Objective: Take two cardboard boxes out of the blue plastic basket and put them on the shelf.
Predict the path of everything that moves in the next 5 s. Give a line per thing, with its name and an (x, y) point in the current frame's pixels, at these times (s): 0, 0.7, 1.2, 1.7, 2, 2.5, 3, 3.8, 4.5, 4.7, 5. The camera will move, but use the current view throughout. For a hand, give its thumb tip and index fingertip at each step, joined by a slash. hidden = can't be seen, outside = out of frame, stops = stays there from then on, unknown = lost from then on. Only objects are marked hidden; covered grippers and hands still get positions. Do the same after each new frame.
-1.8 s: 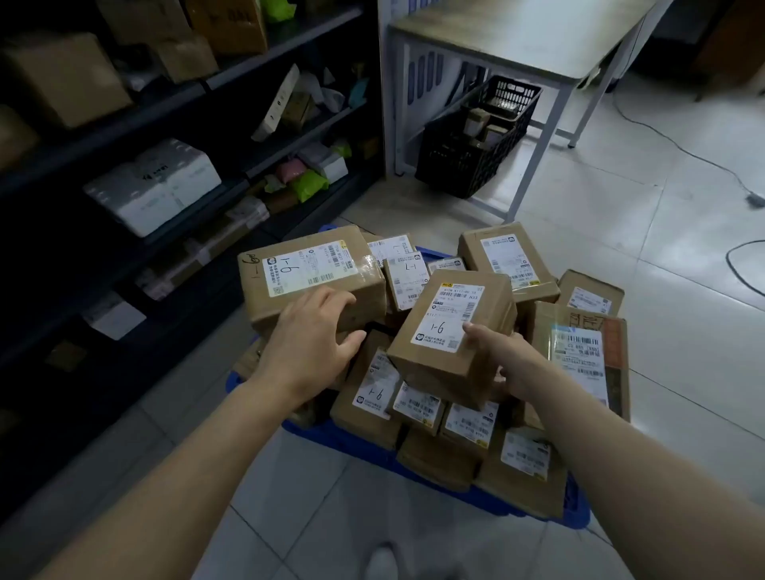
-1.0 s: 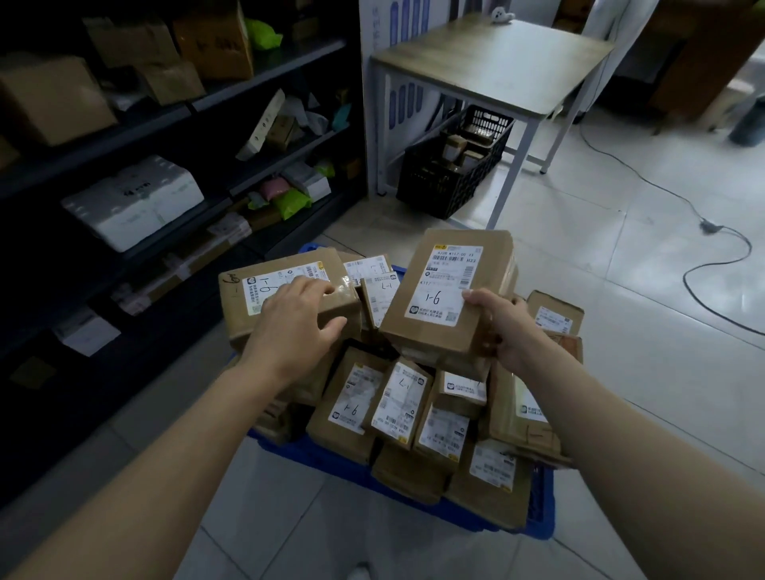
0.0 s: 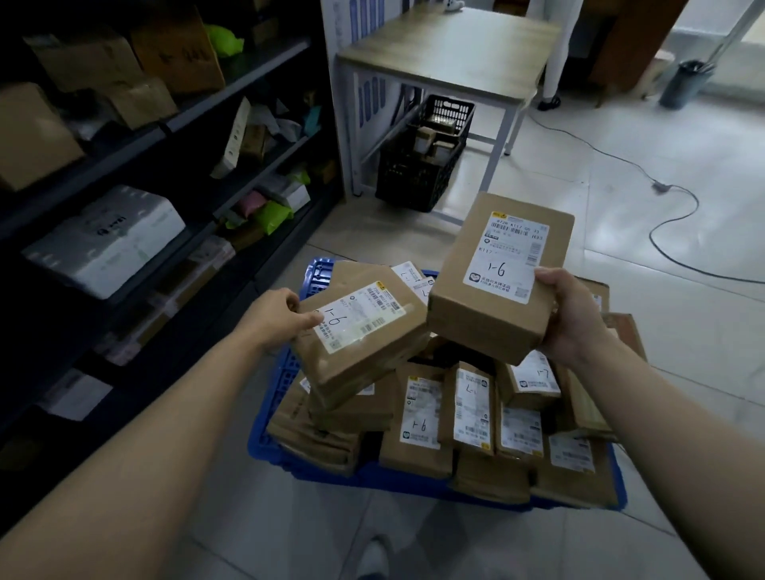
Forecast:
taped cardboard box marked 1-6 with black scribble: (361, 331) (376, 351) (378, 352) (357, 291) (352, 279) (222, 455) hidden hidden hidden hidden hidden
plain cardboard box marked 1-6: (502, 273) (490, 328) (485, 332) (489, 285) (489, 252) (421, 255) hidden hidden hidden hidden hidden
left hand: (325, 313)/(303, 304) (351, 355)/(353, 366) (356, 358)/(368, 367) (328, 299)/(356, 306) (330, 296)/(346, 293) outside/(250, 547) unknown
right hand: (530, 275)/(515, 269) (519, 329)/(513, 327) (514, 334)/(496, 338) (533, 292)/(510, 289) (556, 258)/(517, 253) (532, 262)/(474, 270) unknown

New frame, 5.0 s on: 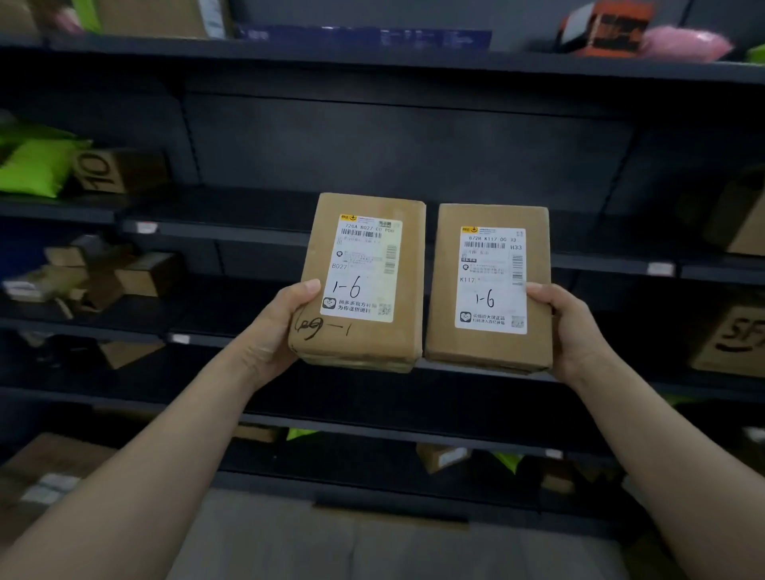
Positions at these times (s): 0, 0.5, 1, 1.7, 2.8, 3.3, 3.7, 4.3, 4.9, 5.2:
taped cardboard box marked 1-6 with black scribble: (361, 281) (191, 222) (155, 191) (147, 158) (178, 181) (178, 182) (178, 182) (178, 182) hidden hidden
plain cardboard box marked 1-6: (490, 286) (320, 219) (271, 184) (241, 160) (261, 187) (243, 182) (243, 182) (243, 182) hidden hidden
left hand: (323, 282)/(357, 287) (164, 226)/(198, 234) (138, 198)/(166, 205) (139, 152)/(154, 167) (168, 165)/(177, 177) (159, 132)/(156, 128) (183, 124)/(182, 93) (179, 134)/(184, 85) (264, 526)/(417, 416) unknown
right hand: (523, 289)/(506, 284) (351, 220)/(346, 217) (305, 186)/(296, 185) (275, 157)/(270, 160) (286, 163)/(286, 182) (263, 144)/(287, 140) (208, 130)/(217, 94) (219, 164)/(228, 107) unknown

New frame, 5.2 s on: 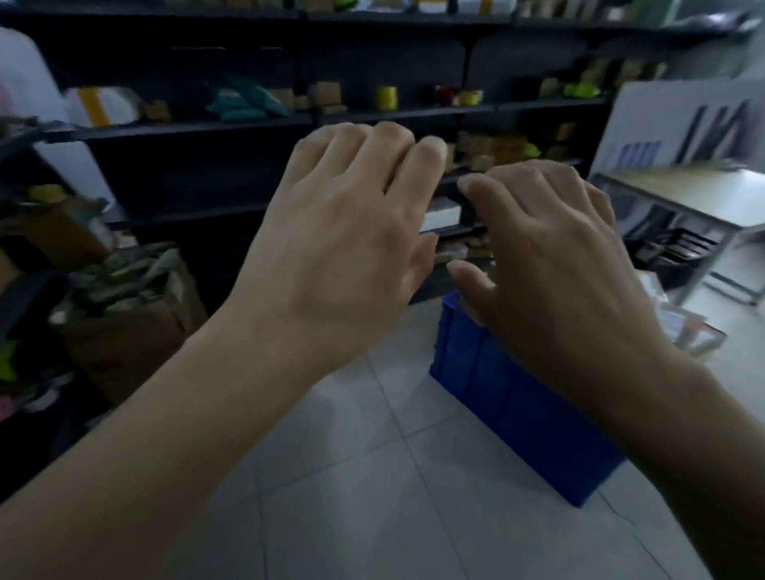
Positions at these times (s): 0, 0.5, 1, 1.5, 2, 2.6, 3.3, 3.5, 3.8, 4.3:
left hand: (426, 228)/(416, 142) (532, 178)/(539, 133) (640, 195)/(649, 165) (684, 208)/(691, 184) (680, 220)/(687, 202) (666, 267)/(666, 253) (657, 292)/(657, 279) (654, 299)/(655, 286) (644, 306)/(644, 294) (632, 309)/(632, 298)
right hand: (453, 271)/(473, 194) (582, 217)/(611, 173) (700, 229)/(728, 195) (747, 234)/(764, 212) (738, 248)/(751, 231) (718, 288)/(723, 279) (697, 319)/(710, 318) (687, 325)/(707, 325) (684, 332)/(701, 339) (673, 337)/(665, 349)

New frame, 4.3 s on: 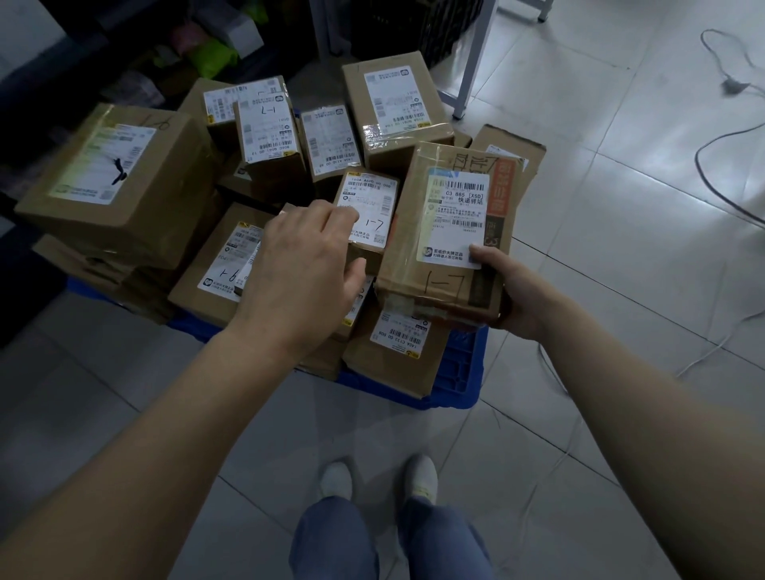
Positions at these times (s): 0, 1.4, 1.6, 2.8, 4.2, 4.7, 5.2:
cardboard box with orange print marked 1-7: (451, 232) (491, 192) (494, 195) outside hidden hidden hidden
small cardboard box marked 1-7: (367, 215) (364, 220) (365, 218) outside hidden hidden hidden
left hand: (357, 259)/(349, 217) (367, 239)/(348, 244) (372, 244)/(361, 245) unknown
right hand: (464, 249)/(456, 264) (516, 214)/(508, 210) (519, 221)/(509, 215) unknown

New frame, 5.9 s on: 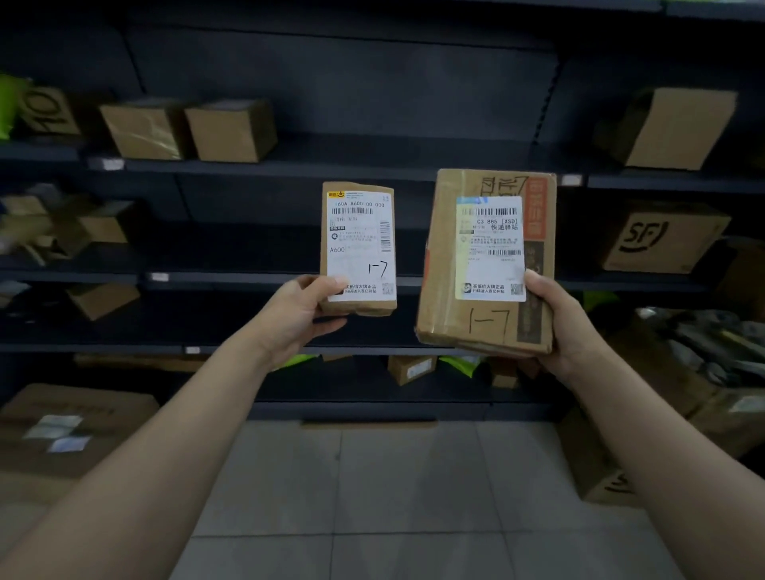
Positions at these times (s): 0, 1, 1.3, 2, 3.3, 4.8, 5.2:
cardboard box with orange print marked 1-7: (490, 261) (257, 223) (212, 229) (208, 233) (224, 232) (222, 241) (222, 241)
small cardboard box marked 1-7: (360, 248) (176, 244) (131, 245) (146, 247) (189, 249) (188, 247) (168, 227)
left hand: (344, 280)/(346, 276) (159, 268)/(165, 274) (112, 266)/(123, 272) (135, 257)/(145, 264) (180, 253)/(184, 259) (175, 250)/(172, 259) (169, 227)/(166, 222)
right hand: (523, 275)/(506, 274) (280, 226)/(283, 229) (236, 234)/(242, 238) (227, 233)/(223, 241) (238, 233)/(236, 239) (252, 226)/(252, 228) (214, 211)/(226, 205)

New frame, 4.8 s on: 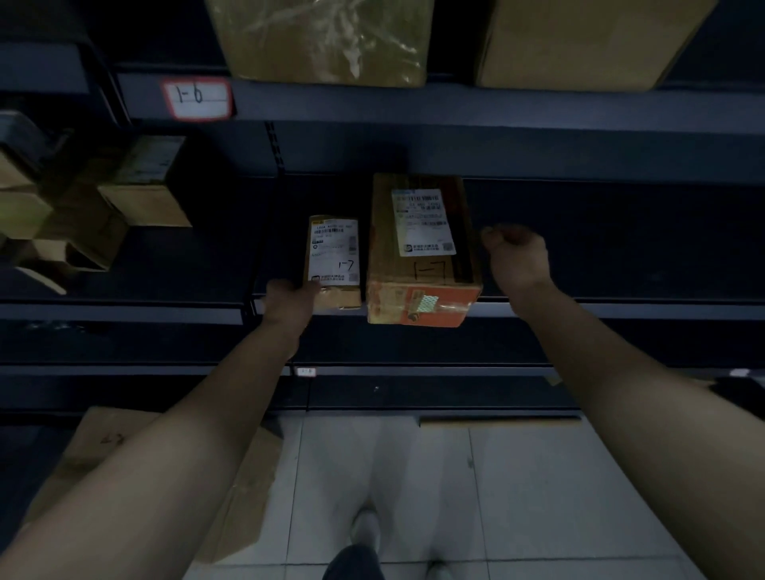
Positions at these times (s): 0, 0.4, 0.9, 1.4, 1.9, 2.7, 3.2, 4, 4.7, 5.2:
left hand: (317, 275)/(303, 282) (355, 271)/(333, 248) (636, 241)/(614, 141) unknown
right hand: (486, 231)/(480, 233) (492, 246)/(495, 214) (763, 229)/outside unknown

